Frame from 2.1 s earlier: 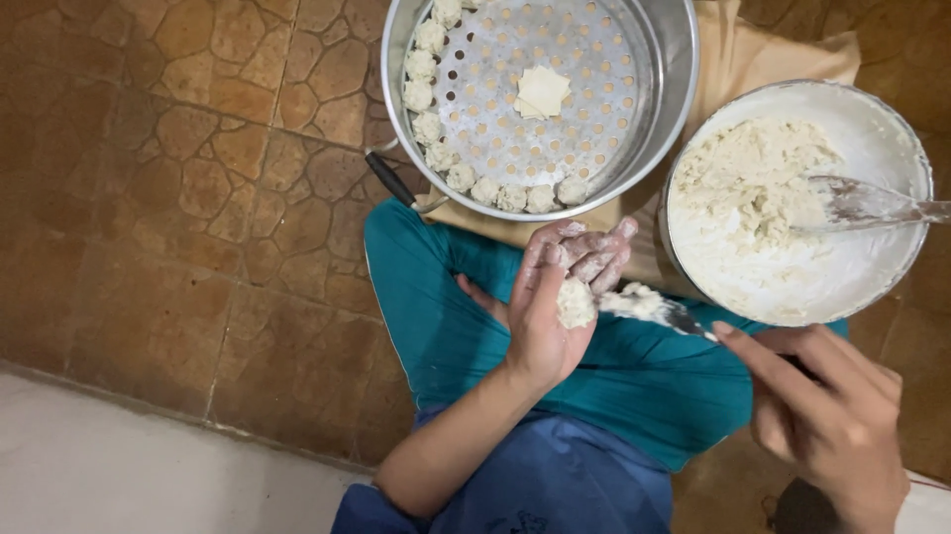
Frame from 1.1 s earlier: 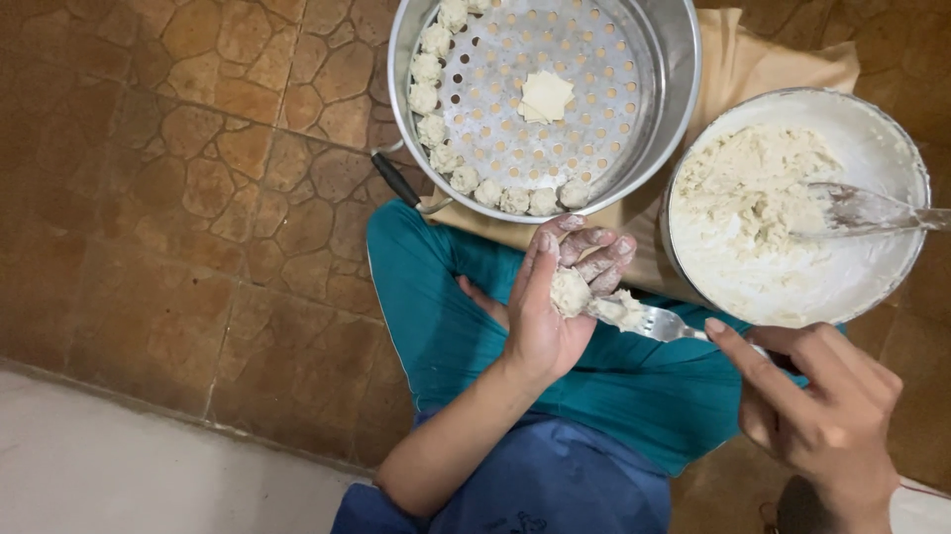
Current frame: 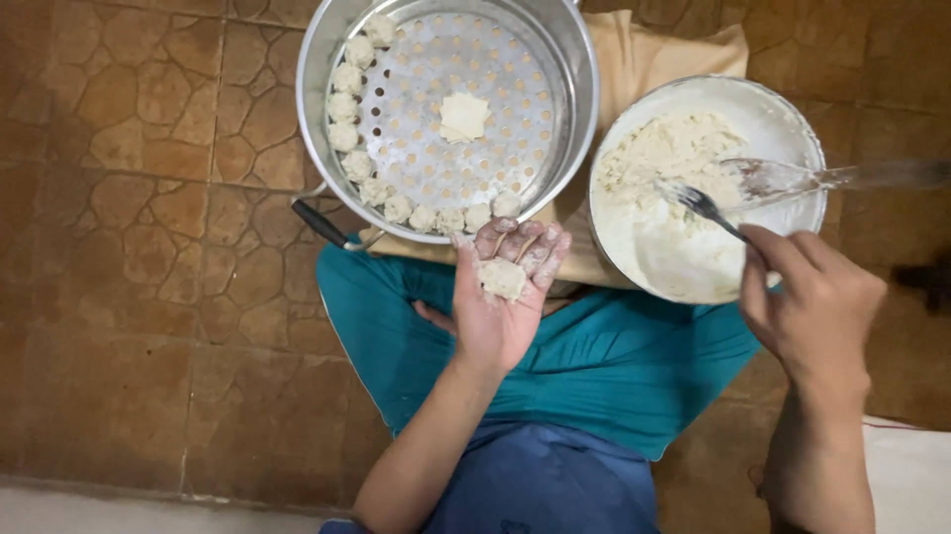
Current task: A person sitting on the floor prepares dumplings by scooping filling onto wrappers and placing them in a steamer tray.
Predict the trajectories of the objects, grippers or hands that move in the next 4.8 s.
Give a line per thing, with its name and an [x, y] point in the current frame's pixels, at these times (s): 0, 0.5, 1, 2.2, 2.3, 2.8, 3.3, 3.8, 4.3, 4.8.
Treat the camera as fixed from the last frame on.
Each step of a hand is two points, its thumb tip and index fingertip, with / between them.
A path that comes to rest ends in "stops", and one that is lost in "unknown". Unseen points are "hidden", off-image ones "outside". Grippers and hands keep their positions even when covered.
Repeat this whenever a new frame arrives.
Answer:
metal fork: [725, 224] [653, 201] [666, 208] [616, 304] [622, 301] [630, 297] [639, 295] [633, 306] [658, 313] [631, 316]
dumpling: [501, 279] [502, 287] [503, 289] [518, 299] [521, 300] [521, 303] [521, 304] [512, 307] stops
left hand: [456, 236]/[507, 227] [447, 239]/[511, 231] [467, 243]/[516, 232] [502, 257]/[534, 235] [505, 256]/[534, 234] [502, 258]/[533, 238] [512, 262]/[534, 237] [482, 254]/[536, 246] [493, 255]/[516, 233] [494, 256]/[527, 239]
right hand: [763, 251]/[746, 227] [676, 214]/[671, 215] [693, 222]/[681, 208] [682, 316]/[635, 291] [687, 325]/[641, 290] [681, 310]/[652, 291] [700, 300]/[663, 283] [689, 316]/[649, 297] [703, 314]/[677, 300] [683, 318]/[655, 305]

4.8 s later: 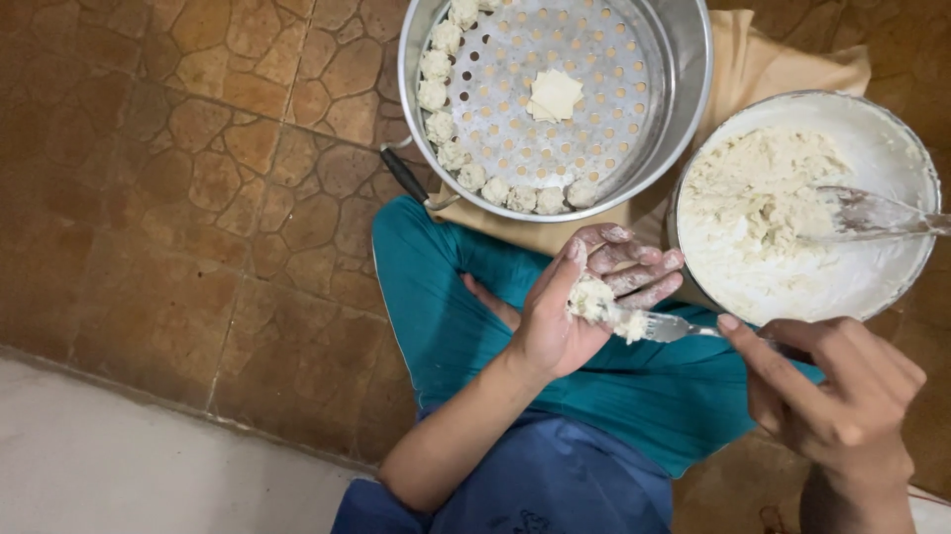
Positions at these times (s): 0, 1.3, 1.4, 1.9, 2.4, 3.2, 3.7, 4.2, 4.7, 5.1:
metal fork: [704, 331] [702, 345] [702, 342] [733, 355] [698, 347] [736, 360] [698, 338] [701, 343] [699, 347] [694, 348]
left hand: [578, 245]/[617, 233] [538, 242]/[619, 218] [546, 230]/[616, 216] [560, 238]/[604, 229] [565, 250]/[605, 237] [574, 250]/[593, 218] [575, 233]/[615, 211] [581, 244]/[603, 218] [575, 243]/[603, 213] [572, 253]/[595, 227]
right hand: [761, 343]/[736, 323] [760, 354]/[729, 335] [755, 343]/[730, 335] [783, 377]/[756, 349] [752, 367]/[719, 337] [782, 371]/[764, 352] [753, 356]/[724, 334] [749, 346]/[728, 338] [746, 350]/[726, 344] [748, 364]/[715, 339]

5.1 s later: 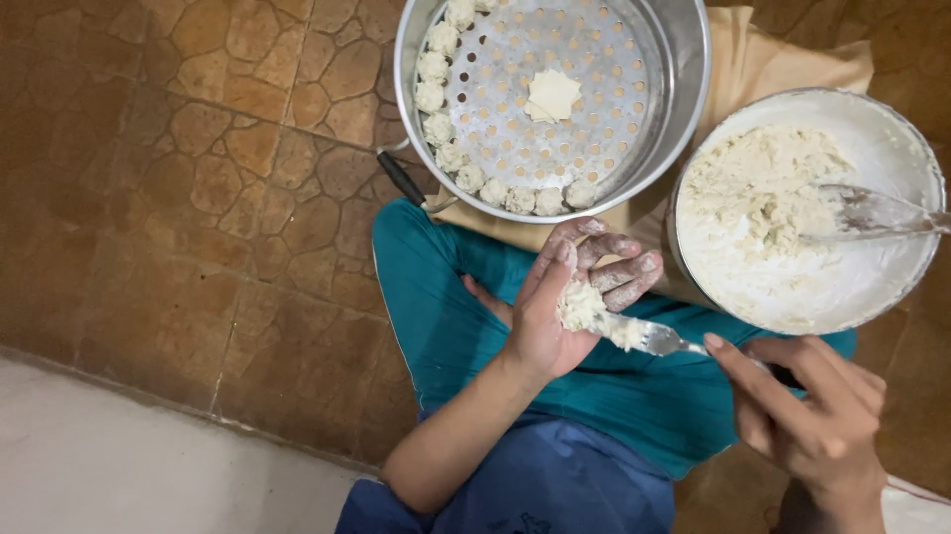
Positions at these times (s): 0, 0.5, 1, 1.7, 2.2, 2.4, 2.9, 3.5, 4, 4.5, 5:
metal fork: [695, 349] [693, 348] [687, 346] [689, 344] [699, 342] [691, 344] [773, 317] [801, 241] [767, 233] [768, 241] [777, 320]
dumpling: [580, 304] [579, 305] [577, 297] [583, 298] [588, 301] [585, 297] [574, 292] [570, 285] [574, 289] [581, 291] [584, 287]
left hand: [571, 254]/[595, 227] [572, 239]/[607, 214] [564, 241]/[590, 219] [575, 243]/[608, 213] [537, 230]/[631, 215] [577, 242]/[605, 221] [529, 227]/[595, 219] [524, 224]/[583, 213] [531, 227]/[586, 214] [539, 228]/[598, 222] [553, 224]/[603, 219]
right hand: [751, 365]/[716, 340] [743, 355]/[718, 343] [744, 361]/[710, 341] [748, 355]/[718, 339] [753, 354]/[727, 339] [748, 361]/[715, 339] [834, 343]/[818, 337] [835, 257]/[830, 258] [795, 244]/[794, 247] [793, 256]/[781, 239] [812, 333]/[797, 328]

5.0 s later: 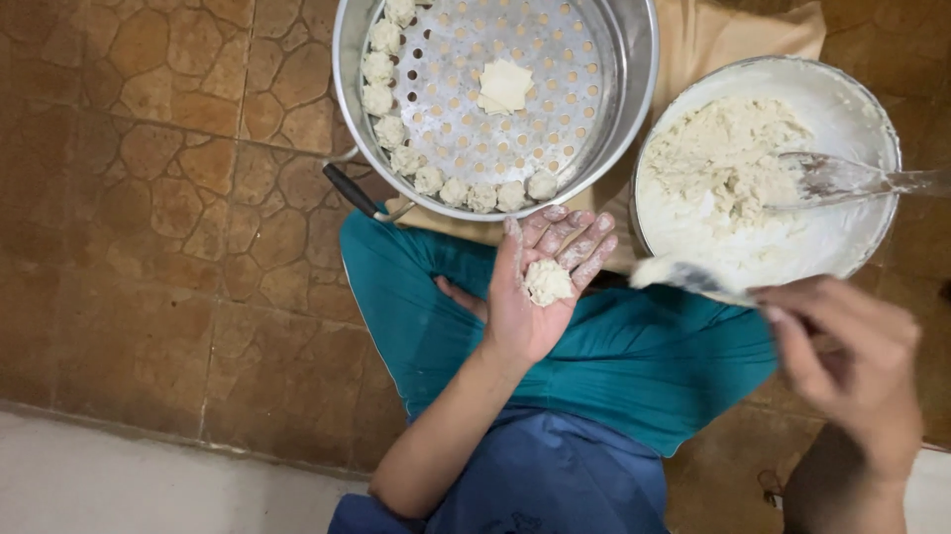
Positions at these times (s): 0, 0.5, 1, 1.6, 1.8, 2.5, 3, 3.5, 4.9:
metal fork: [739, 297] [650, 304] [679, 304] [673, 300] [681, 304] [691, 293] [689, 298] [690, 301] [700, 312]
left hand: [510, 221]/[559, 212] [539, 235]/[580, 224] [539, 235]/[577, 224] [531, 236]/[575, 226] [524, 232]/[574, 222] [528, 235]/[576, 221] [510, 232]/[585, 202] [534, 237]/[565, 204] [522, 240]/[556, 225]
right hand: [772, 307]/[758, 303] [689, 318]/[666, 299] [730, 322]/[704, 300] [718, 318]/[695, 296] [722, 319]/[698, 299] [741, 306]/[715, 286] [740, 302]/[714, 289] [740, 307]/[716, 295] [745, 309]/[731, 305]

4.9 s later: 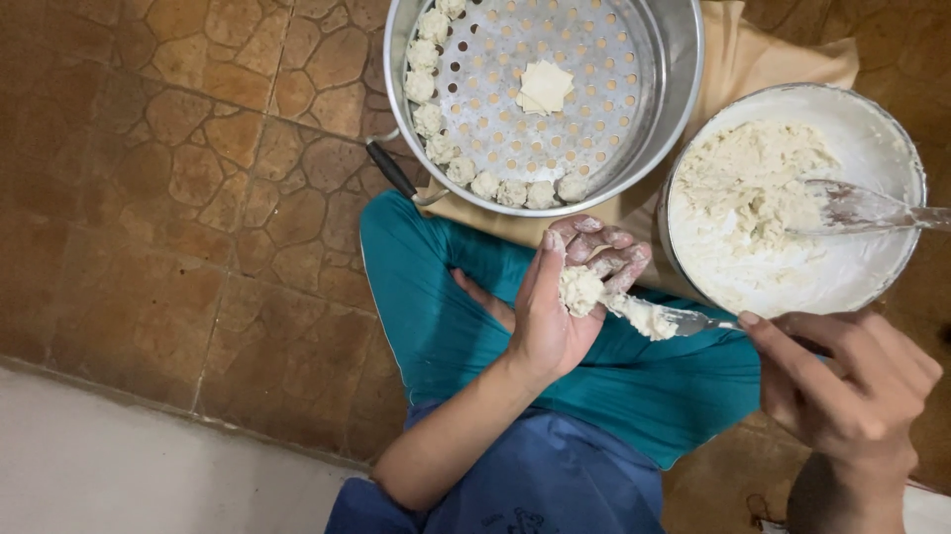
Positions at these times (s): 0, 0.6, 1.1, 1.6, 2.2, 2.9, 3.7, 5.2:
metal fork: [725, 325] [727, 321] [700, 332] [729, 339] [727, 329] [729, 327] [699, 324] [720, 323]
left hand: [556, 238]/[592, 226] [571, 242]/[595, 211] [556, 239]/[589, 215] [568, 245]/[589, 207] [581, 251]/[604, 206] [575, 247]/[601, 211] [560, 246]/[596, 217] [552, 232]/[595, 212]
right hand: [771, 325]/[759, 320] [779, 330]/[760, 317] [756, 354]/[723, 326] [774, 346]/[758, 336] [769, 335]/[755, 323] [775, 335]/[757, 327] [750, 341]/[721, 318] [768, 332]/[746, 319]

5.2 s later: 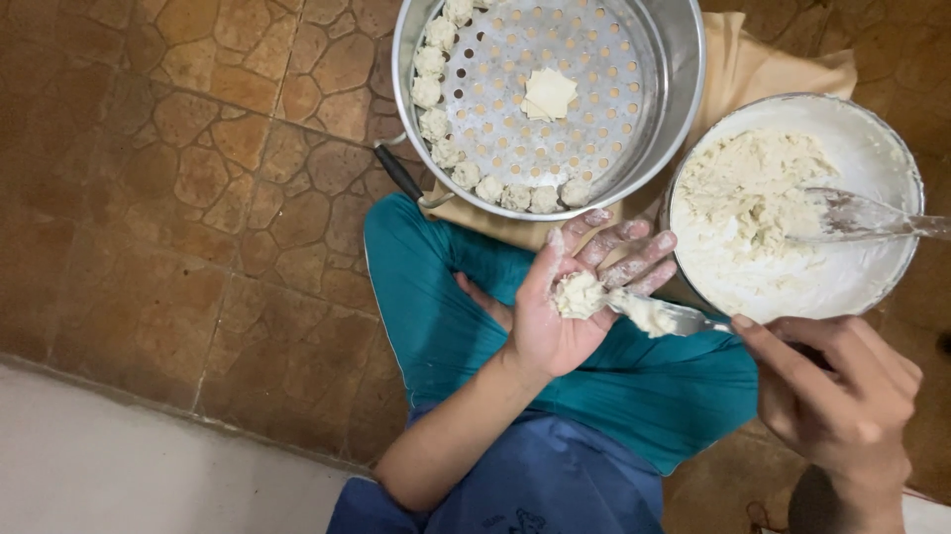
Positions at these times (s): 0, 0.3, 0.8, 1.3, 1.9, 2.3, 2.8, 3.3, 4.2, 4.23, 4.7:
metal fork: [721, 326] [799, 302] [759, 272] [741, 264] stops
dumpling: [578, 295] [570, 289] [559, 273] [573, 274] [575, 263] [609, 170] [580, 169] [585, 184] stops
left hand: [558, 233]/[601, 214] [526, 225]/[588, 206] [511, 210]/[575, 187] [506, 202]/[593, 177] [505, 210]/[584, 176] [437, 143]/[466, 109] [450, 127]/[472, 104] [444, 125]/[473, 104] [438, 125]/[468, 102] stops
right hand: [768, 337]/[747, 323] [829, 321]/[826, 298] [779, 292]/[776, 270] [619, 329]/[662, 257] [572, 286]/[581, 212] [617, 201]/[606, 127] [600, 183]/[563, 154] [615, 179]/[578, 187] [598, 127]/[578, 128] [598, 120]/[578, 119] [547, 120]/[541, 91]

